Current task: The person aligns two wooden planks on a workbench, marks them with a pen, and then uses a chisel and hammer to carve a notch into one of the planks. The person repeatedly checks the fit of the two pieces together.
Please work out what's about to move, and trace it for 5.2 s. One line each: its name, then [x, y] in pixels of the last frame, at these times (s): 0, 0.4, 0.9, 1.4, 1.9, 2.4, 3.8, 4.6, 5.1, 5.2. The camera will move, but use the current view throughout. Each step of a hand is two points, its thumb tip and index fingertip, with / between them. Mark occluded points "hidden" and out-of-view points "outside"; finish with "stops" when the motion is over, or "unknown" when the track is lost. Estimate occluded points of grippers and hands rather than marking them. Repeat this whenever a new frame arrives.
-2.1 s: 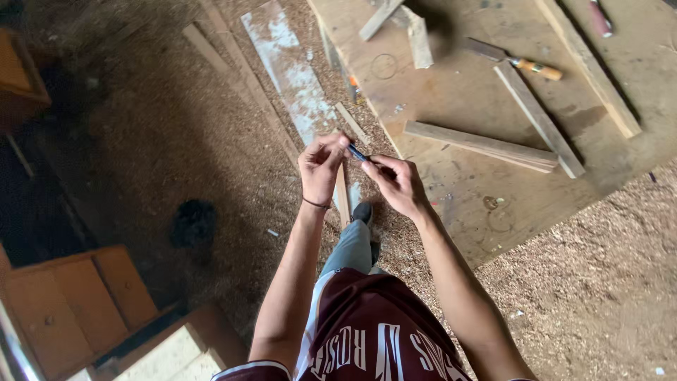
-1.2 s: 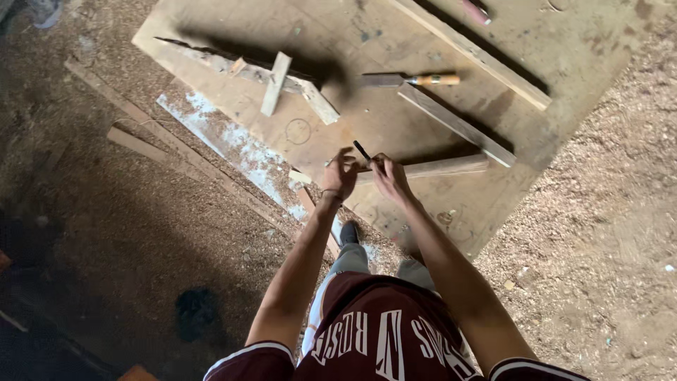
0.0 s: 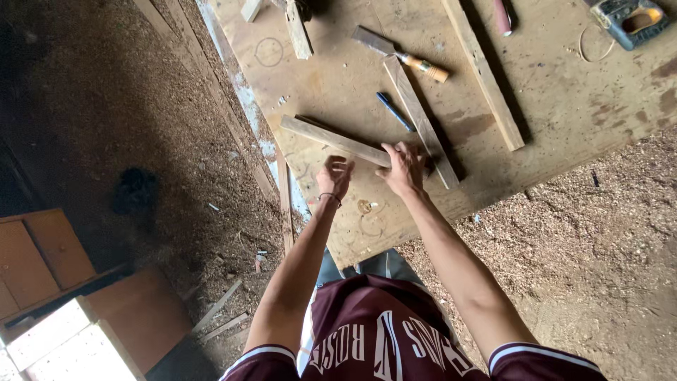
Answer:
pair of wooden planks: [349, 145] [340, 153] [321, 155] [326, 140] [330, 137] [329, 140] [333, 149] [321, 150] [328, 142] [326, 145]
left hand: [354, 164]/[345, 159] [367, 177]/[370, 152] [365, 179]/[376, 165] [365, 176]/[377, 164] [366, 162]/[380, 158] [319, 143]/[322, 142] [351, 164]/[347, 149] [345, 163]/[335, 136] [344, 152]/[337, 137] [348, 153]/[340, 135]
right hand: [378, 174]/[387, 146] [404, 184]/[410, 163] [386, 186]/[397, 170] [385, 185]/[395, 171] [379, 181]/[384, 166] [369, 197]/[371, 197] [343, 172]/[347, 153] [340, 169]/[341, 147] [349, 170]/[354, 151] [348, 170]/[345, 147]

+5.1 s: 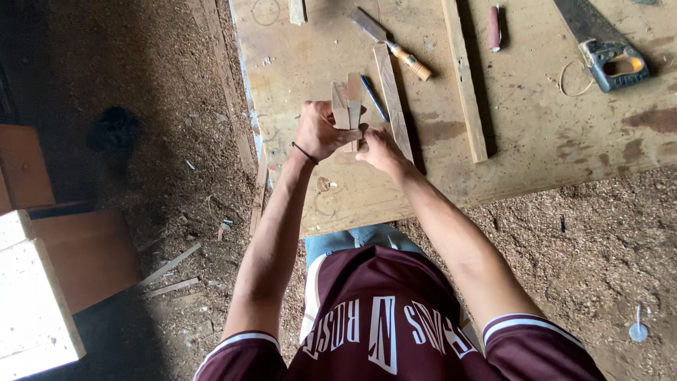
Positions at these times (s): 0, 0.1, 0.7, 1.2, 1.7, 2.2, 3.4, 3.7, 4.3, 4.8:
left hand: [359, 129]/[356, 113] [363, 130]/[359, 110] [361, 136]/[353, 125] [357, 133]/[355, 107] [361, 130]/[348, 109] [355, 128]/[348, 96] [354, 141]/[350, 114] [357, 137]/[351, 111] [357, 137]/[353, 113] [355, 140]/[351, 118]
right hand: [357, 156]/[365, 138] [356, 155]/[358, 132] [352, 156]/[362, 142] [355, 154]/[362, 145] [354, 155]/[360, 141] [351, 153]/[357, 140] [351, 157]/[358, 140] [352, 155]/[356, 139] [352, 157]/[356, 143] [348, 155]/[350, 144]

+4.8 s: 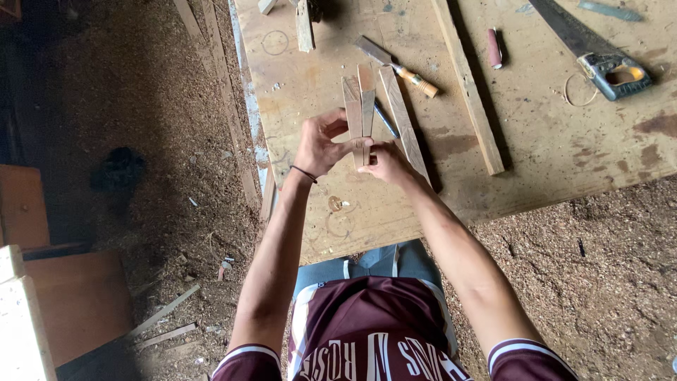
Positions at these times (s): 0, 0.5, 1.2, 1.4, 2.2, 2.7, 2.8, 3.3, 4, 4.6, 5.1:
pair of wooden planks: [361, 119] [340, 134] [337, 166] [333, 168] [329, 169] [328, 168] [328, 168] [329, 170] [331, 172] [329, 171] [333, 159]
left hand: [368, 142]/[362, 119] [358, 160]/[329, 119] [340, 177]/[339, 161] [338, 179]/[336, 162] [333, 182]/[342, 155] [333, 183]/[328, 155] [332, 183]/[328, 156] [333, 181]/[327, 158] [335, 182]/[333, 160] [335, 180]/[335, 156] [366, 158]/[353, 122]
right hand: [354, 169]/[356, 158] [326, 213]/[330, 197] [314, 214]/[316, 214] [342, 197]/[343, 193] [354, 155]/[355, 142] [333, 160]/[332, 151] [332, 159]/[332, 150] [379, 143]/[382, 130] [376, 143]/[381, 131] [377, 145]/[390, 128] [383, 125]/[390, 114]

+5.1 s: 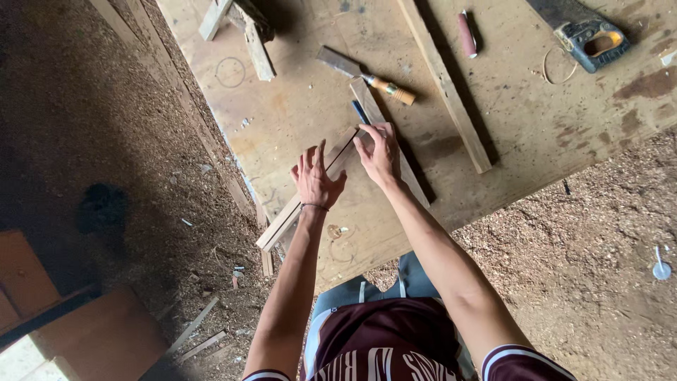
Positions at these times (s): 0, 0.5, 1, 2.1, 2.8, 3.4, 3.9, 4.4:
pair of wooden planks: [311, 187] [292, 185] stops
left hand: [345, 174]/[323, 139] [451, 107]/[445, 74] [512, 128]/[511, 86] [522, 93]/[532, 57] outside/[631, 0] [598, 0]/[588, 14] outside outside
right hand: [356, 135]/[362, 123] [483, 78]/[487, 70] [551, 89]/[565, 68] [556, 72]/[562, 55] outside outside outside outside

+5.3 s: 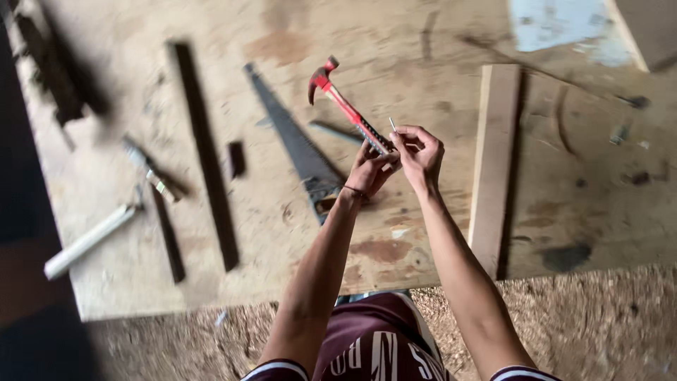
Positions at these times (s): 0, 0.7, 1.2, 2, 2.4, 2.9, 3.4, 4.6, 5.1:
pair of wooden planks: [91, 240] [91, 240] [91, 240] [91, 240] [91, 240] [91, 240] [91, 240] [44, 264] [57, 259]
red claw hammer: [347, 109] [106, 214] [64, 214] [81, 178] [115, 180] [95, 178] [65, 181] [7, 196] [0, 191]
wooden-handled chisel: [150, 171] [150, 171] [150, 171] [150, 171] [150, 171] [150, 171] [106, 194] [121, 199] [119, 195]
small metal bolt: [392, 125] [139, 226] [120, 233] [93, 210] [81, 199] [99, 200] stops
left hand: [393, 154]/[386, 141] [170, 217]/[169, 222] [124, 230]/[122, 232] [111, 235]/[104, 222] [79, 205]/[75, 202] [82, 214]/[91, 209] [52, 212]/[67, 206] [91, 241]/[71, 222] [101, 234]/[84, 220]
right hand: [393, 134]/[396, 130] [168, 222]/[168, 209] [130, 228]/[137, 219] [108, 195]/[128, 194] [148, 210]/[159, 196] [127, 213]/[138, 202] [100, 213]/[108, 206] [59, 224]/[57, 210] [49, 222]/[53, 205]

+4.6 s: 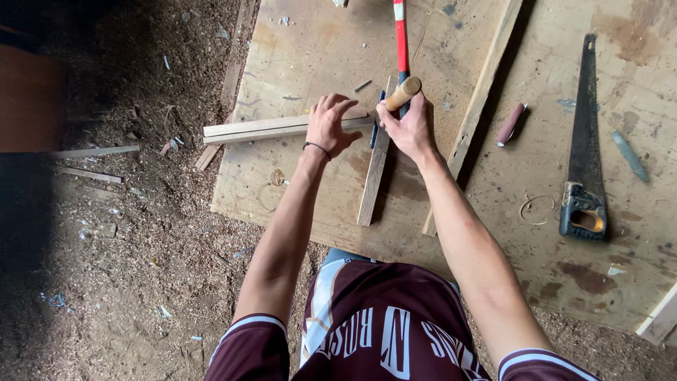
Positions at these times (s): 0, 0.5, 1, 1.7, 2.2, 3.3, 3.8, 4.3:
red claw hammer: [402, 48] [420, 42] [418, 41] [394, 40] [384, 75] [389, 78] [379, 75] [383, 71]
wooden-handled chisel: [388, 106] [395, 102] [396, 101] [389, 91] [377, 117] stops
left hand: [358, 135]/[356, 102] [355, 130]/[358, 107] [347, 135]/[326, 96] [228, 140]/[204, 140] [223, 141]/[202, 140] [220, 141]/[201, 139] [219, 139]/[200, 138] [218, 132]/[181, 133]
right hand: [379, 106]/[395, 90] [383, 99]/[402, 84] [382, 100]/[399, 89] [369, 95]/[382, 81] [364, 123]/[375, 112] [371, 127]/[385, 110] [368, 126]/[377, 110] [366, 124]/[374, 106]

